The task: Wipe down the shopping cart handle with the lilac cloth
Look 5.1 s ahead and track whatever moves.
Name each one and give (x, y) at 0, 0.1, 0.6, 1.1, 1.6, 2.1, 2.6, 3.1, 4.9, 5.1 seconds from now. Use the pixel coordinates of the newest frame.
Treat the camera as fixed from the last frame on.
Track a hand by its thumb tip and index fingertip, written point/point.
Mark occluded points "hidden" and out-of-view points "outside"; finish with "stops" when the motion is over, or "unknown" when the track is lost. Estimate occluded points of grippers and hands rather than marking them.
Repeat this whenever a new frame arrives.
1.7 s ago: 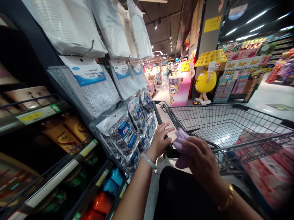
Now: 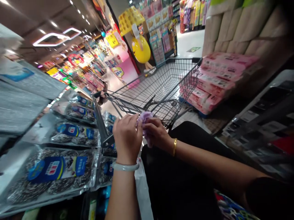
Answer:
dark metal wire shopping cart: (154, 92) (153, 90) (157, 86) (161, 85) (158, 90) (161, 83) (167, 84) (167, 84) (165, 88) (164, 88)
lilac cloth: (146, 122) (151, 125) (161, 114) (162, 115) (165, 118) (171, 109) (167, 109) (170, 113) (172, 117) (176, 111)
left hand: (143, 122)/(140, 115) (149, 116)/(148, 110) (162, 109)/(158, 100) (163, 107)/(157, 101) (164, 108)/(158, 105) (172, 96)/(168, 95) (171, 96)/(167, 94) (172, 99)/(168, 92) (173, 121)/(168, 119) (171, 122)/(167, 119)
right hand: (148, 132)/(143, 128) (151, 130)/(147, 125) (158, 122)/(158, 117) (159, 117)/(160, 115) (167, 114)/(169, 108) (172, 108)/(174, 102) (169, 108)/(172, 102) (172, 111)/(174, 107) (173, 114)/(175, 112) (176, 110)/(177, 108)

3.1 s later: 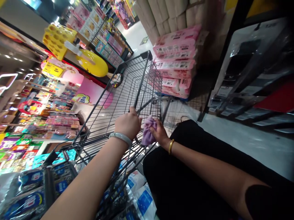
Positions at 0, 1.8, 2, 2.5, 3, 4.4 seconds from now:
lilac cloth: (148, 130) (154, 129) (155, 121) (154, 121) (156, 122) (159, 114)
left hand: (140, 118)/(131, 111) (156, 140)/(151, 138) (155, 141)/(150, 139) (151, 144)/(148, 139) (145, 149)/(145, 144) (156, 127)/(147, 118)
right hand: (149, 128)/(150, 120) (154, 126)/(155, 122) (155, 121)/(155, 117) (154, 119)/(155, 115) (155, 117)/(156, 115) (161, 111)/(162, 108)

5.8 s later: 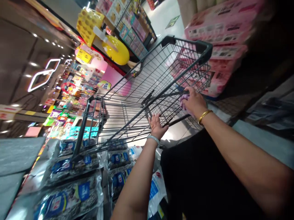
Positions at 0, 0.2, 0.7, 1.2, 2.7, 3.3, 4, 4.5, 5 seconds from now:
dark metal wire shopping cart: (142, 101) (144, 100) (146, 95) (140, 97) (141, 101) stops
lilac cloth: (185, 102) (183, 105) (177, 112) (170, 113) (178, 108) (185, 109) (188, 108) (195, 102) (192, 100)
left hand: (167, 126)/(160, 114) (165, 127)/(159, 115) (158, 127)/(151, 117) (165, 122)/(152, 115) (176, 117)/(165, 111) (176, 112)/(168, 107) (185, 111)/(176, 101) (184, 111)/(181, 101) (180, 111)/(175, 102)
right hand: (183, 101)/(185, 91) (182, 102)/(184, 93) (176, 111)/(177, 101) (176, 117)/(170, 115) (185, 113)/(183, 110) (195, 109)/(194, 105) (195, 108)/(192, 104) (196, 104)/(193, 99) (198, 102)/(195, 98)

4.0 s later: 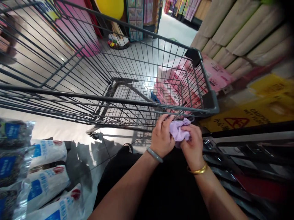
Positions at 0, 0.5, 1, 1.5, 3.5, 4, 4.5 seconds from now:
dark metal wire shopping cart: (117, 82) (117, 82) (117, 82) (117, 82) (111, 77) (109, 79) (107, 80)
lilac cloth: (180, 130) (194, 128) (194, 125) (186, 129) (199, 142) (173, 135) hidden
left hand: (172, 131)/(173, 115) (171, 130)/(176, 118) (169, 128)/(172, 115) (168, 130)/(170, 114) (178, 140)/(174, 121) (167, 151)/(162, 132) (186, 113)/(174, 107)
right hand: (185, 133)/(186, 128) (193, 131)/(197, 126) (197, 131)/(201, 125) (192, 125)/(194, 118) (200, 146)/(202, 133) (181, 131)/(181, 127) unknown

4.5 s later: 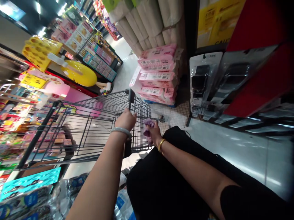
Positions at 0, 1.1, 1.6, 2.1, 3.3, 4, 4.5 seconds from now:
lilac cloth: hidden (144, 120) (139, 125) (145, 127) (143, 125) (137, 135) (133, 142)
left hand: (135, 114)/(130, 114) (133, 115)/(131, 117) (131, 125)/(129, 126) (127, 130)/(125, 131) (115, 147)/(112, 147) (102, 148)/(107, 145) (122, 138)/(115, 133)

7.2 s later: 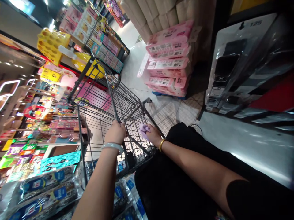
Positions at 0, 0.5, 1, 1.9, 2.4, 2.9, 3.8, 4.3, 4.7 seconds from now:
dark metal wire shopping cart: (110, 116) (111, 112) (111, 109) (109, 112) (108, 109) (107, 109) (105, 110) (106, 107) (108, 105)
lilac cloth: (145, 131) (140, 124) (132, 119) (129, 108) (136, 109) (135, 114) (134, 120) (132, 119) (133, 123)
left hand: (124, 122)/(122, 124) (123, 119)/(123, 122) (123, 117)/(123, 121) (123, 112)/(124, 117) (123, 111)/(124, 116) (120, 113)/(120, 118) (113, 119)/(112, 125) (110, 126)/(109, 132) (114, 117)/(108, 114)
right hand: (146, 132)/(143, 127) (142, 125)/(140, 119) (132, 119)/(130, 113) (131, 110)/(128, 104) (136, 109)/(135, 104) unknown

